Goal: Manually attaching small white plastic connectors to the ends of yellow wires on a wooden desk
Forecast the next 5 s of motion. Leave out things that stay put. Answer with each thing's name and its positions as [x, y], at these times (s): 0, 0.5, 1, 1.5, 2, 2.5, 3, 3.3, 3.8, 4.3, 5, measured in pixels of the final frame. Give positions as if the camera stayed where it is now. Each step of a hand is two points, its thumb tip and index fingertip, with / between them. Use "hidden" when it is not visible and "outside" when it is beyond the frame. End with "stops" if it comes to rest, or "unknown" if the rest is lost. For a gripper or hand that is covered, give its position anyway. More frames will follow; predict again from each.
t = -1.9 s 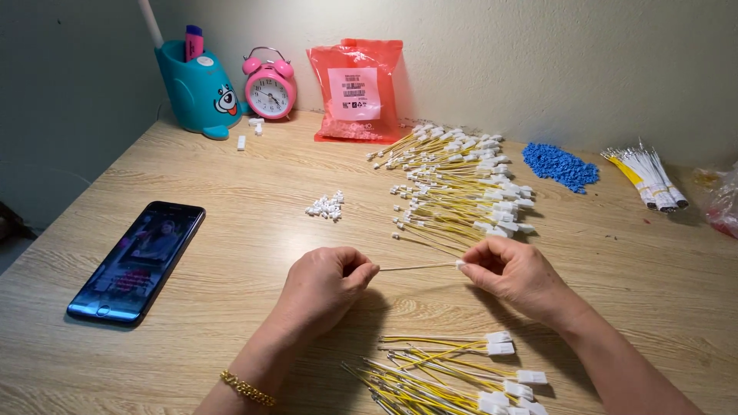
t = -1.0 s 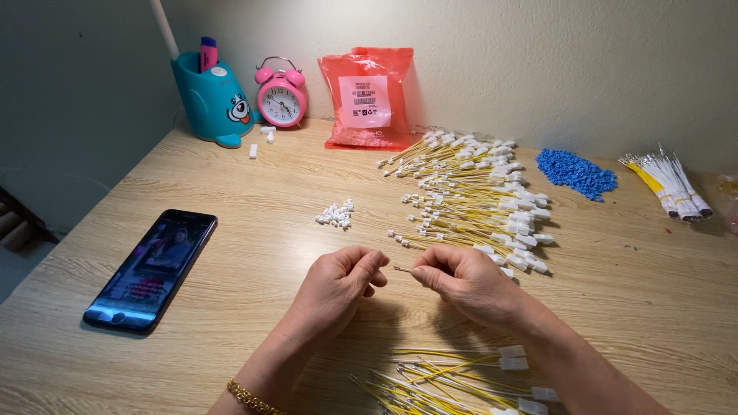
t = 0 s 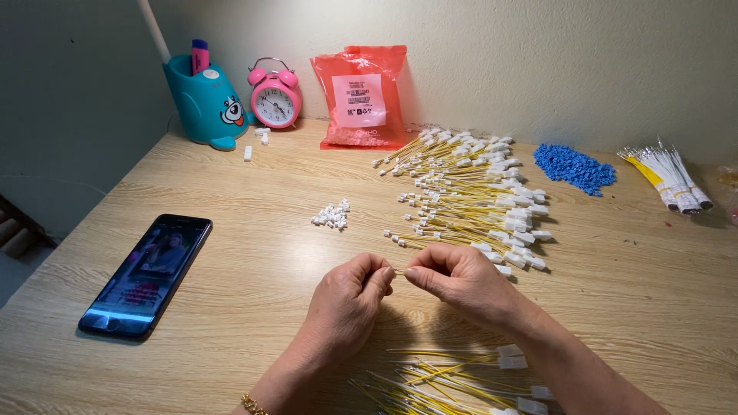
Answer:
yellow wire with white plug: [401, 272] [405, 272] [403, 275] [404, 273] [409, 272] [412, 271] [410, 273] [427, 265] [427, 280] stops
small white plastic connector: hidden hidden hidden hidden hidden [342, 247] [348, 247] [368, 257] [408, 278] stops
left hand: [388, 272]/[392, 284] [388, 266]/[393, 273] [393, 273]/[394, 282] [384, 261]/[387, 268] [319, 239]/[337, 221] [321, 249]/[329, 234] [345, 247]/[340, 247] [392, 256]/[401, 250] [402, 278]/[408, 273] [404, 280]/[409, 274] [407, 283]/[411, 277]
right hand: [407, 274]/[407, 283] [410, 272]/[414, 282] [405, 278]/[412, 289] [407, 275]/[409, 284] [410, 275]/[414, 286] [410, 274]/[415, 285] [411, 275]/[415, 286] [427, 268]/[431, 279] [427, 279]/[438, 294] stops

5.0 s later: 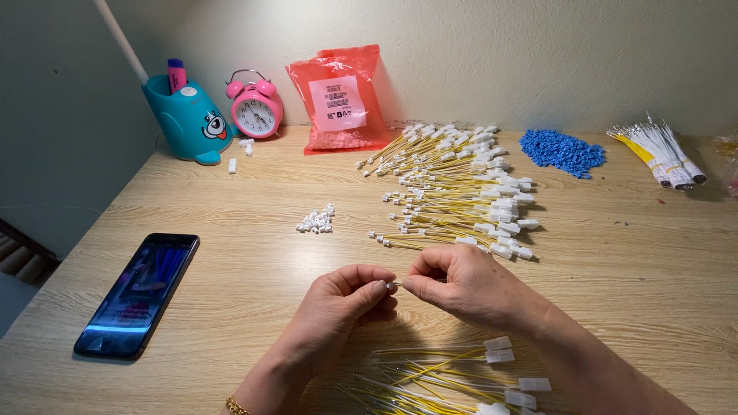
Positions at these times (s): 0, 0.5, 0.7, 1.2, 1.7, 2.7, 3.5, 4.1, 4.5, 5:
yellow wire with white plug: [400, 284] [400, 288] [401, 287] [398, 289] [399, 264] [405, 255] stops
yellow wire with white plug: [442, 349] [442, 349] [442, 349] [442, 349] [442, 349] [454, 350] [425, 309] [387, 291] [384, 283] [385, 281]
small white plastic connector: [390, 285] [390, 288] [391, 287] [392, 289] [389, 260] hidden hidden hidden hidden hidden
left hand: [387, 285]/[391, 279] [386, 287]/[387, 270] [386, 286]/[386, 268] [388, 289]/[386, 273] [380, 279]/[377, 260] [384, 277]/[389, 264] [409, 317]/[408, 331] [371, 294]/[371, 305] [376, 282]/[378, 286] [373, 280]/[374, 277]
right hand: [404, 282]/[415, 296] [406, 287]/[418, 301] [408, 287]/[420, 301] [401, 289]/[415, 304] [402, 263]/[403, 269] [499, 353]/[504, 341] [431, 325]/[445, 311] [395, 293]/[391, 280] [384, 291]/[390, 303] [390, 289]/[399, 304]

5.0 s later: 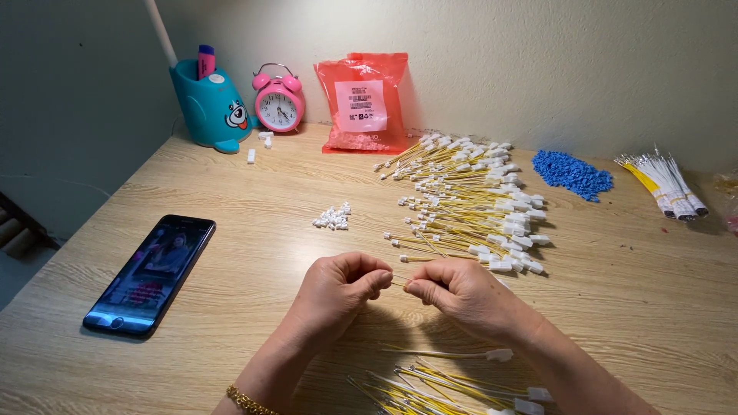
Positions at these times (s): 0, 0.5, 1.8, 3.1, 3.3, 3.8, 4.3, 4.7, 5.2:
yellow wire with white plug: [400, 280] [404, 275] [405, 276] [406, 276] [405, 280] [407, 271] [405, 274] [402, 284] [417, 278]
small white plastic connector: hidden hidden hidden hidden hidden hidden hidden [347, 247] [406, 275]
left hand: [390, 277]/[391, 275] [395, 278]/[399, 271] [394, 276]/[395, 282] [399, 270]/[401, 277] [399, 278]/[398, 285] [344, 228]/[348, 215] [328, 256]/[342, 237] [345, 251]/[337, 255] [404, 277]/[401, 275]
right hand: [407, 287]/[414, 303] [411, 276]/[411, 283] [411, 279]/[412, 286] [413, 278]/[413, 288] [409, 283]/[407, 291] [413, 273]/[415, 286] [411, 275]/[415, 288] [409, 284]/[413, 297] [419, 277]/[432, 294]

